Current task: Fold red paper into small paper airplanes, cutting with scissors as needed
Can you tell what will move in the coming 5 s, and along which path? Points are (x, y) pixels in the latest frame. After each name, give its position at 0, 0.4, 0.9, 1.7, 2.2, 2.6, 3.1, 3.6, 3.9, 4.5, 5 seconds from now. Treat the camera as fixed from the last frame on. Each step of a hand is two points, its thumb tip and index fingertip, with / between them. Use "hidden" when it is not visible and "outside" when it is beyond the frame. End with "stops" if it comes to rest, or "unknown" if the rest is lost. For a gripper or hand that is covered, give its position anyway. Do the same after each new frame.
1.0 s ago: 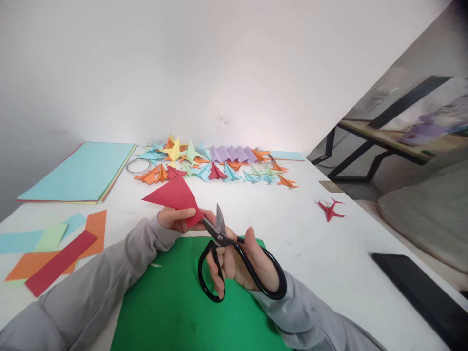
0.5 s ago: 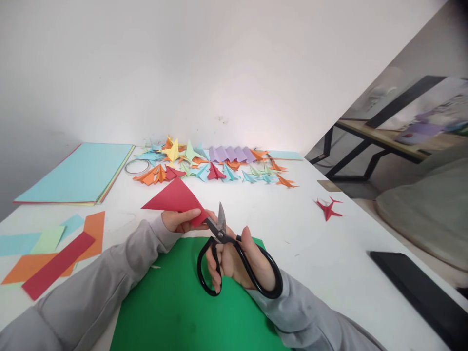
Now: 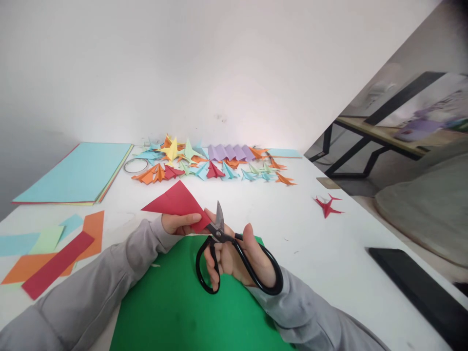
left hand: (201, 214)/(211, 218) (198, 214)/(210, 221) (200, 207)/(211, 208) (200, 209)/(215, 216) (197, 210)/(213, 216) (198, 209)/(211, 213) (203, 213)/(214, 219) (201, 216)/(217, 224) (201, 215)/(215, 220) stops

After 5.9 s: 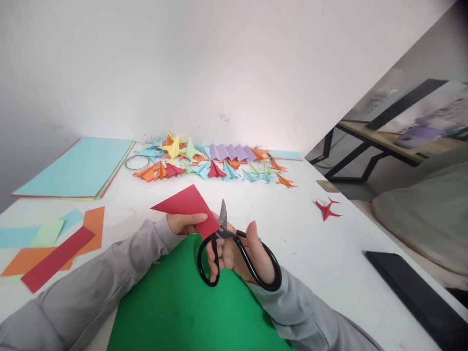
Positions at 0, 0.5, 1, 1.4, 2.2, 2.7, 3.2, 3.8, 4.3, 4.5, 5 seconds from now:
left hand: (208, 214)/(218, 223) (207, 214)/(218, 219) (205, 209)/(214, 214) (205, 211)/(217, 216) (202, 211)/(213, 215) (202, 211)/(212, 216) (207, 213)/(219, 216) (203, 206)/(210, 210) (202, 204)/(213, 209) (205, 205)/(214, 209) (206, 206)/(218, 210)
right hand: (251, 218)/(203, 213) (254, 215)/(205, 212) (249, 218)/(204, 216) (253, 216)/(204, 212) (256, 215)/(211, 207) (257, 212)/(211, 206) (252, 214)/(204, 212) (247, 212)/(205, 209) (251, 211)/(207, 208) stops

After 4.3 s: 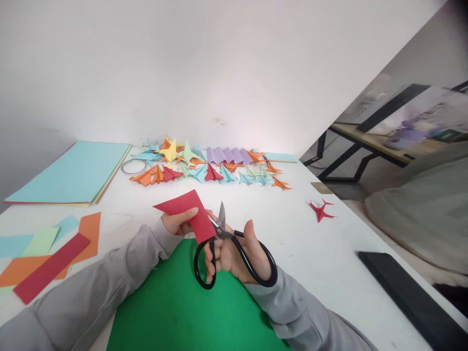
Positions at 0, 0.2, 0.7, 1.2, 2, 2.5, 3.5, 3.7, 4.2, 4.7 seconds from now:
black-handled scissors: (221, 232) (222, 234) (223, 233) (224, 233) (224, 233) (226, 234) (225, 234) (225, 234) (225, 232) (233, 235)
red paper with diagonal fold: (185, 204) (187, 205) (187, 206) (187, 205) (186, 204) (187, 207) (189, 209) (190, 210) (189, 208) (186, 219)
right hand: (247, 215)/(204, 212) (244, 218)/(205, 212) (251, 217)/(206, 212) (243, 217)/(207, 213) (237, 218)/(205, 220) (237, 219)/(205, 219) (247, 214)/(204, 218) (248, 214)/(203, 219) (251, 214)/(206, 215) (253, 211)/(210, 223)

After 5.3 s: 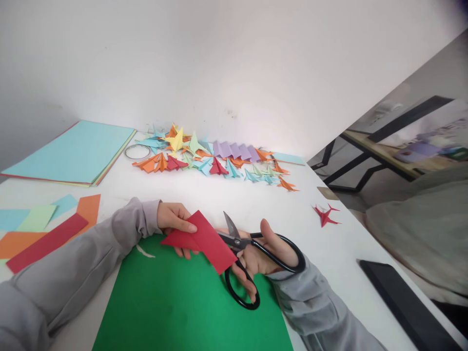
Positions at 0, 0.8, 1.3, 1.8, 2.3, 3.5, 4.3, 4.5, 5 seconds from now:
black-handled scissors: (237, 243) (234, 243) (232, 240) (232, 243) (233, 236) (231, 233) (231, 236) (234, 234) (229, 237)
left hand: (196, 233)/(204, 245) (211, 237)/(215, 242) (210, 233)/(215, 237) (209, 237)/(214, 243) (209, 225)/(212, 235) (208, 225)/(214, 234) (210, 228)/(215, 236) (209, 226)/(213, 236) (211, 234)/(216, 241)
right hand: (254, 216)/(210, 236) (254, 218)/(210, 233) (254, 215)/(208, 233) (251, 216)/(208, 239) (255, 212)/(208, 227) (256, 211)/(209, 220) (256, 214)/(206, 225) (260, 212)/(210, 223) (253, 215)/(206, 223)

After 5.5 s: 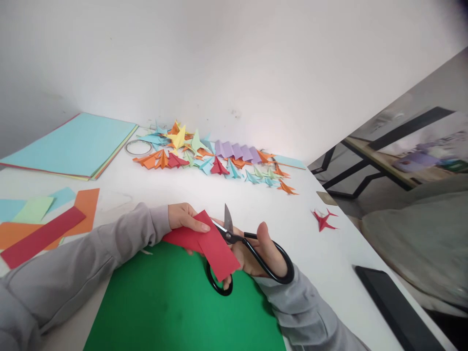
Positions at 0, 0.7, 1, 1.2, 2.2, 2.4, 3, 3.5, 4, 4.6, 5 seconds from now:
black-handled scissors: (230, 237) (232, 236) (235, 232) (232, 233) (250, 212) (261, 216) (259, 204) stops
red paper with diagonal fold: (192, 236) (193, 236) (196, 230) (197, 233) (196, 227) (197, 227) (197, 227) (207, 214) (206, 222) (195, 227) (192, 229)
short red paper strip: hidden hidden hidden hidden hidden hidden hidden hidden (97, 232) (64, 233) (64, 233)
left hand: (210, 231)/(214, 239) (211, 230)/(216, 236) (210, 221)/(214, 230) (211, 223)/(213, 233) (208, 221)/(212, 224) (208, 224)/(213, 223) (207, 223)/(210, 216) (206, 203)/(201, 210) (120, 207)/(115, 204) (212, 216)/(207, 215) (199, 210)/(195, 214)
right hand: (255, 214)/(206, 221) (260, 214)/(208, 223) (264, 212)/(210, 218) (261, 213)/(208, 219) (272, 211)/(233, 204) (248, 212)/(254, 199) (260, 209)/(264, 203) (225, 220)/(221, 217) (228, 215)/(223, 213) (210, 215)/(212, 206) (208, 210)/(213, 211)

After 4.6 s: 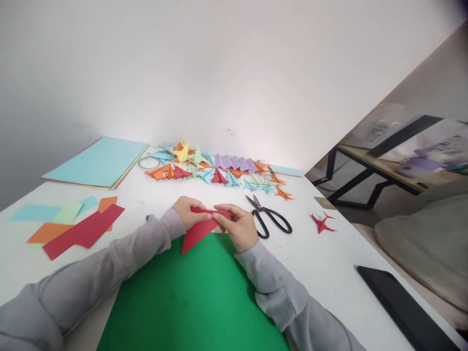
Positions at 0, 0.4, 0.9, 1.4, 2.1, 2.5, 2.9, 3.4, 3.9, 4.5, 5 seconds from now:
red paper with diagonal fold: (200, 226) (197, 228) (199, 227) (192, 227) (196, 226) (197, 222) (204, 215) (204, 215) (207, 218) (209, 221) (201, 217)
left hand: (214, 216)/(210, 216) (203, 211)/(200, 216) (199, 208)/(196, 214) (193, 207)/(184, 217) (196, 208)/(194, 215) (192, 203)/(195, 210) (195, 206)/(201, 210) (197, 207)/(202, 214) (202, 213)/(204, 215) (205, 226)/(202, 212) (196, 208)/(188, 195)
right hand: (212, 215)/(214, 208) (210, 211)/(215, 212) (215, 209)/(219, 212) (226, 206)/(227, 217) (221, 210)/(223, 222) (221, 209)/(222, 220) (226, 206)/(227, 217) (226, 206)/(226, 216) (227, 205)/(227, 214) (206, 223)/(224, 198) (212, 223)/(217, 196)

